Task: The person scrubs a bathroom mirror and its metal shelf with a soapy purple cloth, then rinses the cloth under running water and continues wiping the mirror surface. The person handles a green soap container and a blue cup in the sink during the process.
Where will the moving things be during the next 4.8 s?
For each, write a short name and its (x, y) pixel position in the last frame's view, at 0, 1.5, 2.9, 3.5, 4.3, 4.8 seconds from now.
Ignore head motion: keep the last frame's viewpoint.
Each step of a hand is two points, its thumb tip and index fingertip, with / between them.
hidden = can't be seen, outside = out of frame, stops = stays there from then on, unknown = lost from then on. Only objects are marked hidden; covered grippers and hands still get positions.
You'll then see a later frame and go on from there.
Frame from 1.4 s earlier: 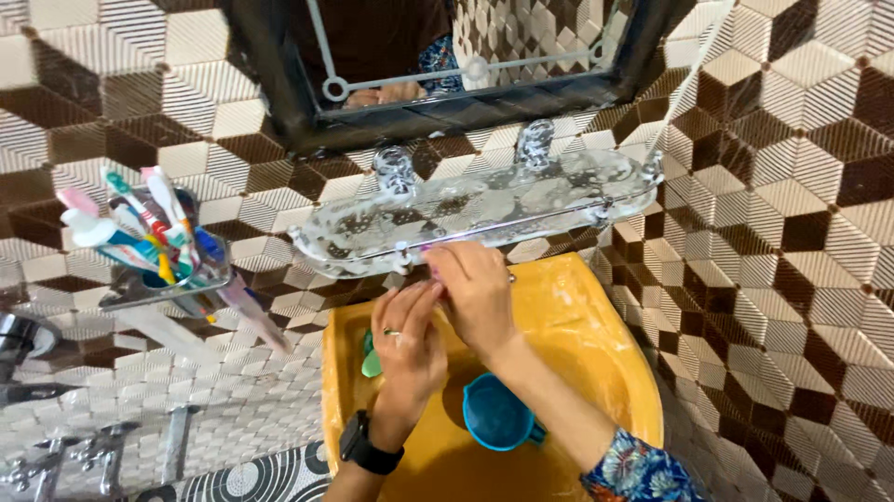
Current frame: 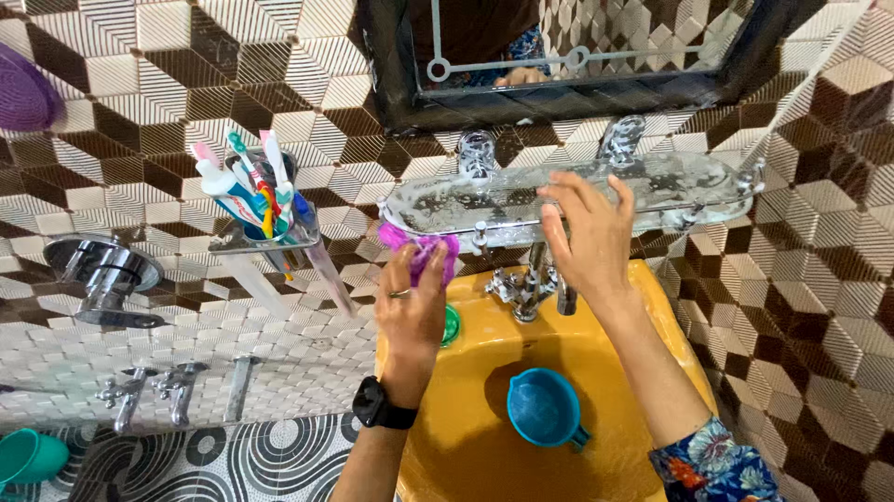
purple cloth: (419, 251) (482, 288) (422, 203) (578, 164) (606, 195) (654, 179)
left hand: (436, 273)/(441, 246) (481, 273)/(477, 244) (388, 202)/(378, 168) (381, 203)/(385, 175) (422, 196)/(406, 168) (528, 191)/(509, 184)
right hand: (548, 210)/(544, 196) (546, 302)/(526, 249) (439, 209)/(424, 203) (581, 177)/(578, 166) (611, 202)/(612, 196) (657, 184)/(662, 180)

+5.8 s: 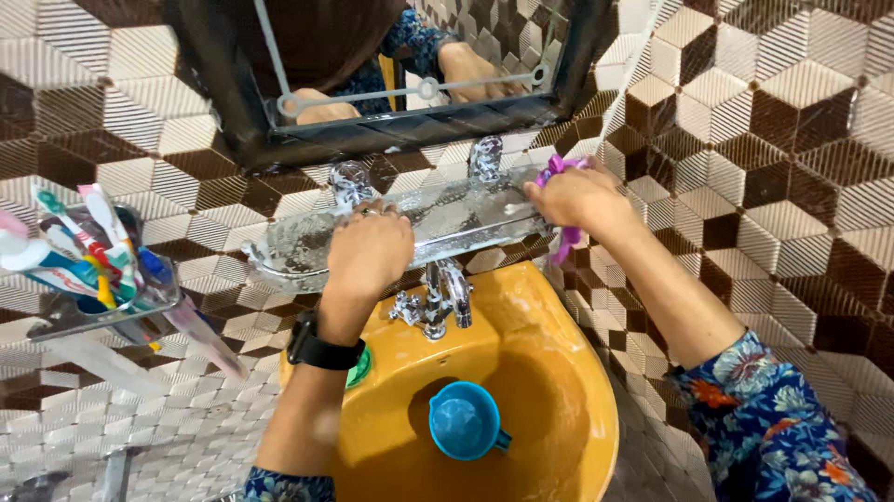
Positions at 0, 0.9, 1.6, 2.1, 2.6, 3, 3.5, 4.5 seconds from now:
purple cloth: (562, 195) (454, 214) (431, 212) (486, 197) (396, 191) (337, 180) (375, 206) (335, 168)
left hand: (397, 229)/(390, 236) (415, 211)/(415, 151) (411, 222)/(374, 197) (383, 239)/(376, 257) (399, 182)/(363, 161) (325, 168)/(319, 159) (344, 178)/(339, 154) (353, 243)/(347, 267)
right hand: (529, 178)/(550, 190) (428, 194)/(429, 188) (439, 217)/(444, 216) (501, 208)/(474, 196) (405, 174)/(380, 166) (409, 211)/(362, 191) (424, 183)/(374, 170) (346, 215)/(323, 211)

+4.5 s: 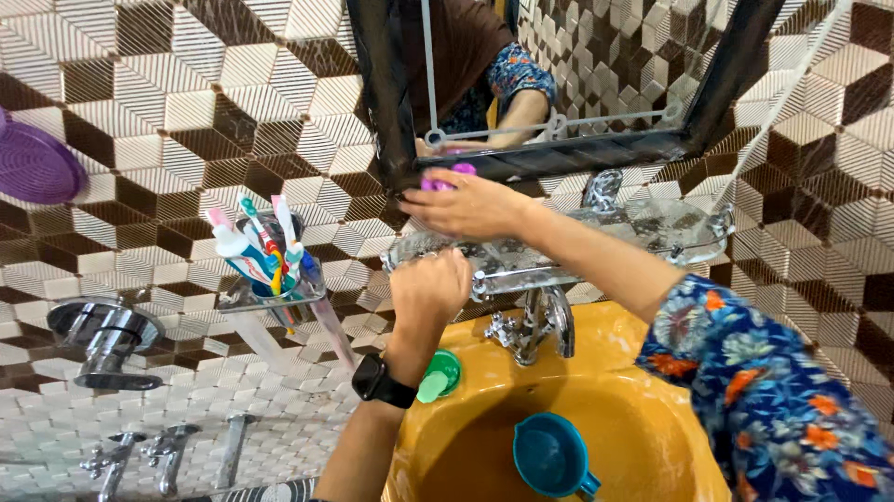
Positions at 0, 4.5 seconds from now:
purple cloth: (446, 179) outside
left hand: (458, 251)/(447, 274) (464, 47)/outside
right hand: (449, 224)/(429, 218) outside

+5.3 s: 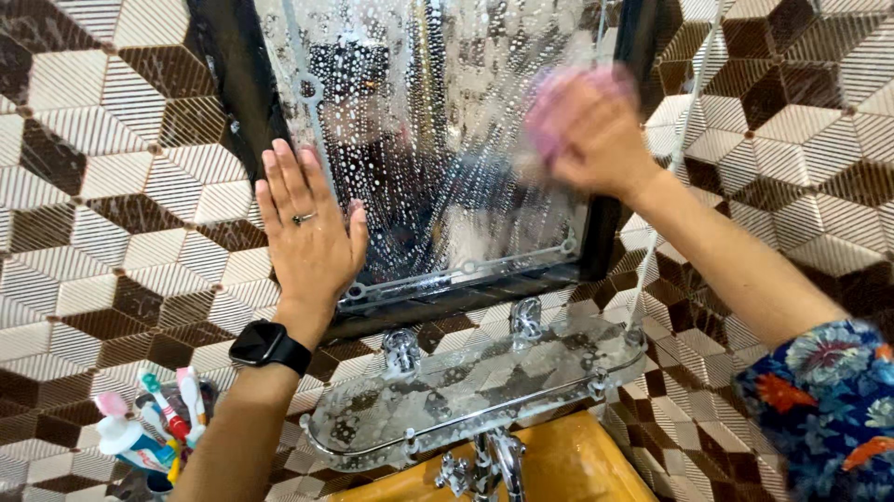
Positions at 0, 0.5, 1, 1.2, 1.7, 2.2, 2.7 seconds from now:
purple cloth: (566, 109) (437, 146) (502, 162) (528, 169) (408, 265) (352, 289) (318, 128)
left hand: (358, 204)/(305, 152) (352, 205)/(294, 161) (350, 216)/(296, 168) (350, 223)/(295, 173) (329, 280)/(282, 220) (210, 296)/(167, 229) (267, 239)/(227, 169)
right hand: (554, 160)/(534, 127) (462, 158)/(436, 146) unknown

